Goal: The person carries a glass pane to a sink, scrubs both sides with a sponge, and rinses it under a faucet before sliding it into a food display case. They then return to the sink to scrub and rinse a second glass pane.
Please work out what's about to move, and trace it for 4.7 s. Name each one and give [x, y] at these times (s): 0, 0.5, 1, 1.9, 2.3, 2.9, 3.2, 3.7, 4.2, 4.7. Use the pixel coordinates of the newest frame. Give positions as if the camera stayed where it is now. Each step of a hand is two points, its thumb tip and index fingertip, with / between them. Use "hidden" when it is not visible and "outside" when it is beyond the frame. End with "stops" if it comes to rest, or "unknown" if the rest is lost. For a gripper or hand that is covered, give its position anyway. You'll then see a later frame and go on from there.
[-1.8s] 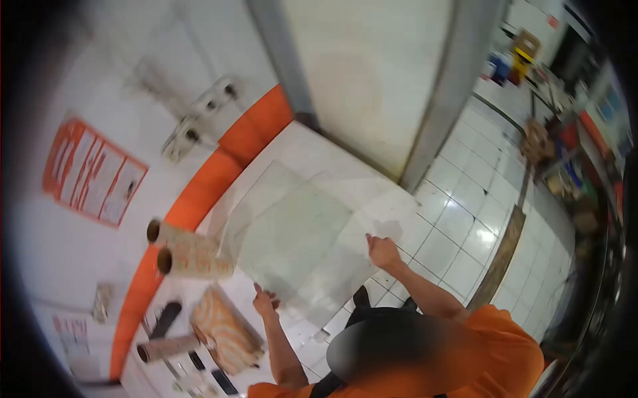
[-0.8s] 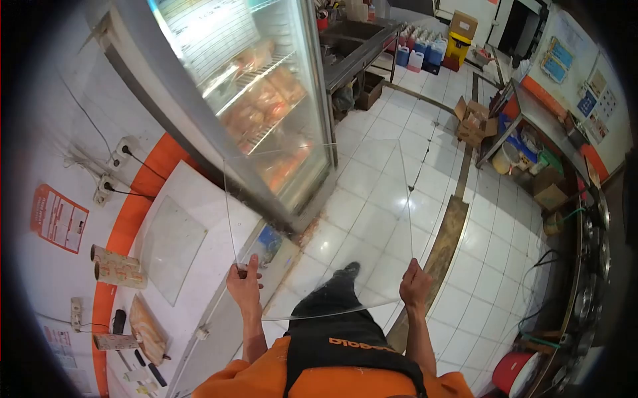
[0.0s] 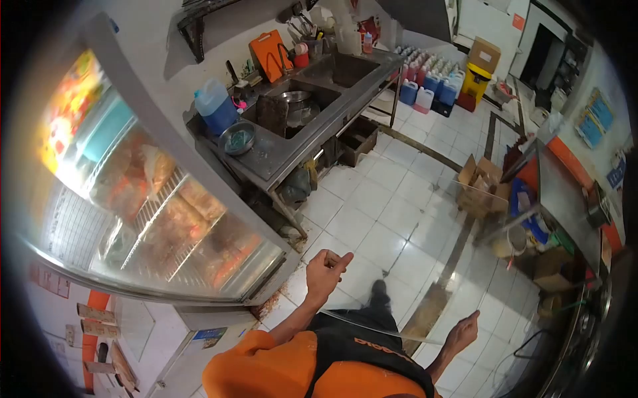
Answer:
clear glass pane: [419, 259] [365, 131] [343, 88] [330, 98] [324, 83] [319, 97] [325, 86] stops
yellow-green sponge: hidden hidden hidden [236, 148] [236, 148] [244, 119] [314, 94] [322, 79] [296, 94] [316, 99]
left hand: [351, 257]/[341, 266] [332, 161]/[327, 167] [322, 107]/[320, 112] [315, 106]/[314, 114] [316, 107]/[313, 114] [322, 115]/[316, 117] [317, 105]/[311, 107] stops
right hand: [478, 311]/[462, 325] [433, 130]/[434, 147] [387, 75]/[392, 86] [361, 84]/[365, 87] [287, 82]/[283, 82] [255, 117]/[245, 115] [319, 96]/[308, 91] [320, 84]/[319, 81] [300, 95]/[298, 92] [319, 99]/[314, 97]

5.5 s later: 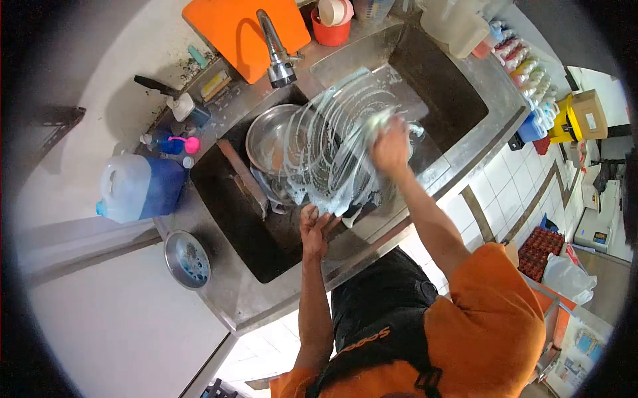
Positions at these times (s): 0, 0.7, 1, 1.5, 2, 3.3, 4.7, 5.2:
yellow-green sponge: [379, 126] [407, 160] [335, 179] [351, 110] [313, 107] [342, 100] [363, 81] [406, 118]
left hand: [327, 215]/[317, 204] [304, 211]/[312, 203] [325, 215]/[308, 198] [321, 219]/[310, 206] [321, 218]/[315, 212] [297, 210]/[312, 201] [317, 212]/[308, 202] [310, 199]/[302, 189]
right hand: [364, 147]/[368, 131] [398, 175]/[403, 154] [341, 189]/[335, 177] [345, 124]/[351, 106] [315, 137]/[309, 120] [334, 120]/[340, 99] [352, 93]/[362, 75] [404, 120]/[401, 117]

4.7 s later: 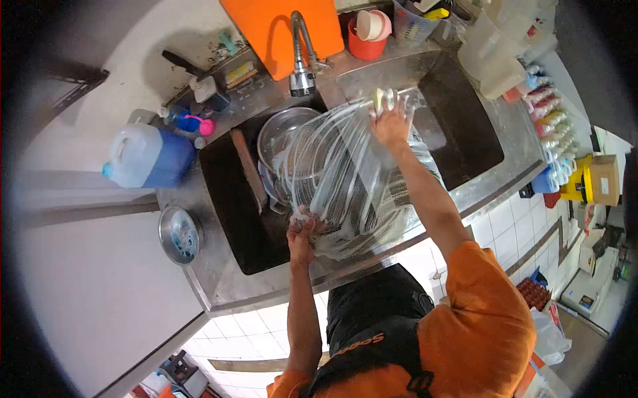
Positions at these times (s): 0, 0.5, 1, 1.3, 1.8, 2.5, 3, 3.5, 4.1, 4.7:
clear glass pane: [363, 177] [355, 177] [262, 229] [236, 214] [378, 201] [360, 168] stops
yellow-green sponge: [386, 102] [419, 149] [336, 191] [341, 178] [446, 143] [420, 136] [418, 140] [334, 137] [291, 172] [395, 104]
left hand: [310, 221]/[305, 209] [307, 208]/[302, 195] [217, 296]/[204, 286] [214, 309]/[204, 303] [296, 224]/[301, 213] [298, 199]/[311, 185] [300, 199]/[302, 183] [314, 207]/[307, 191] [314, 205]/[307, 189] [313, 205]/[313, 196]
right hand: [371, 113]/[386, 96] [416, 151]/[414, 147] [338, 197]/[325, 193] [340, 198]/[331, 183] [450, 143]/[439, 138] [429, 145]/[416, 136] [430, 145]/[416, 137] [335, 141]/[334, 133] [309, 149]/[312, 141] [376, 131]/[381, 118]

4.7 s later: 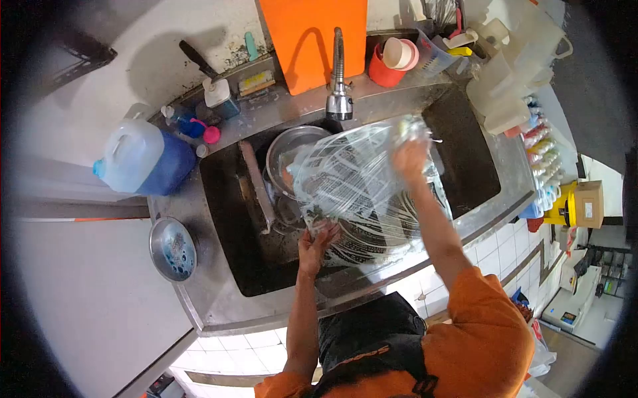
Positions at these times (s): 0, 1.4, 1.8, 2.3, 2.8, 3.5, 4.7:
clear glass pane: [371, 195] [372, 200] [364, 204] [343, 224] [366, 196] [383, 195] [371, 225]
yellow-green sponge: [409, 133] [338, 252] [321, 227] [327, 216] [180, 247] stops
left hand: [325, 230]/[324, 220] [324, 243]/[317, 225] [326, 250]/[317, 228] [322, 243]/[317, 232] [323, 239]/[317, 232] [358, 221]/[334, 202] [341, 150]/[344, 143]
right hand: [388, 159]/[393, 146] [344, 250]/[349, 234] [327, 234]/[316, 218] [311, 238]/[307, 220] [190, 265]/[183, 258] [342, 89]/[340, 87] [347, 148]/[337, 143]

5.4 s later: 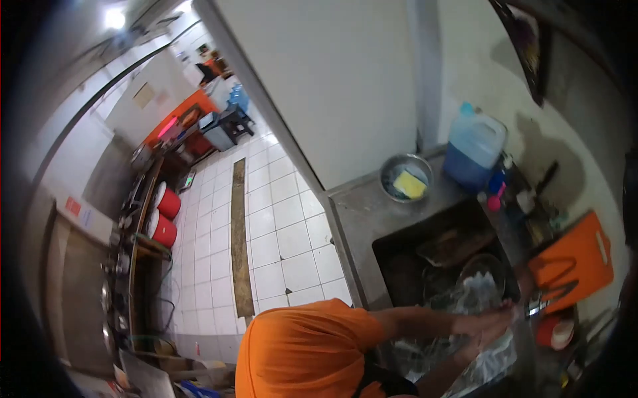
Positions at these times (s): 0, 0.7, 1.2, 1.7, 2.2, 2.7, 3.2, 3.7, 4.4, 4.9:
clear glass pane: [461, 338] [448, 339] [446, 337] [477, 336] [479, 342] [482, 345] [480, 344] [476, 345] [481, 352] [495, 350]
left hand: [493, 316]/[495, 318] [466, 323]/[477, 304] [470, 324]/[477, 301] [465, 345]/[480, 337] [462, 345]/[479, 332] [478, 332]/[489, 316] [451, 340]/[468, 326] [455, 358]/[472, 348] [450, 304]/[445, 308] [466, 309]/[471, 305]
right hand: [492, 306]/[505, 302] [465, 330]/[480, 326] [469, 335]/[486, 327] [522, 318]/[534, 312] [509, 326]/[520, 326] [458, 336]/[478, 330] [464, 352]/[485, 348] [480, 360]/[493, 359] [478, 393]/outside [487, 393]/[478, 397]

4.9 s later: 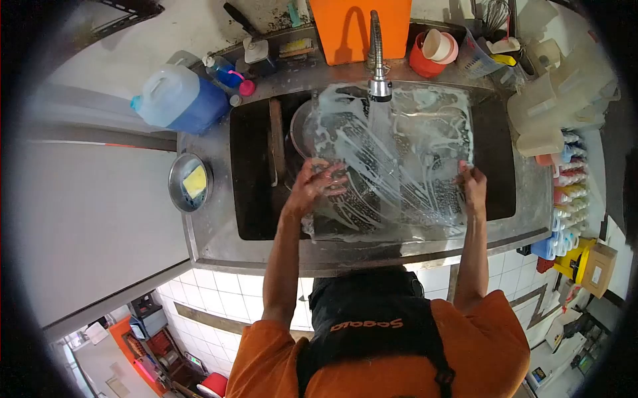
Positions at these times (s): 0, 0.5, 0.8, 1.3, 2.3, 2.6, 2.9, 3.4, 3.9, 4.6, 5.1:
clear glass pane: [389, 164] [341, 164] [357, 190] [410, 187] [310, 177] [238, 180] [220, 179] [332, 248] [408, 183] [432, 180] [424, 170]
left hand: [329, 173]/[329, 162] [270, 168]/[272, 158] [273, 204]/[275, 192] [331, 197]/[336, 192] [249, 213]/[232, 183] [206, 276]/[171, 247] [203, 300]/[185, 289] [226, 242]/[240, 233] [326, 191]/[323, 162] [353, 161]/[360, 152] [351, 157]/[360, 148]
right hand: [461, 162]/[461, 172] [417, 150]/[411, 161] [437, 169]/[430, 176] [490, 193]/[490, 201] [400, 161]/[386, 161] [352, 135]/[320, 154] [349, 117]/[315, 125] [431, 172]/[405, 146] [477, 181]/[476, 155] [502, 192]/[507, 168] [494, 189]/[501, 162]

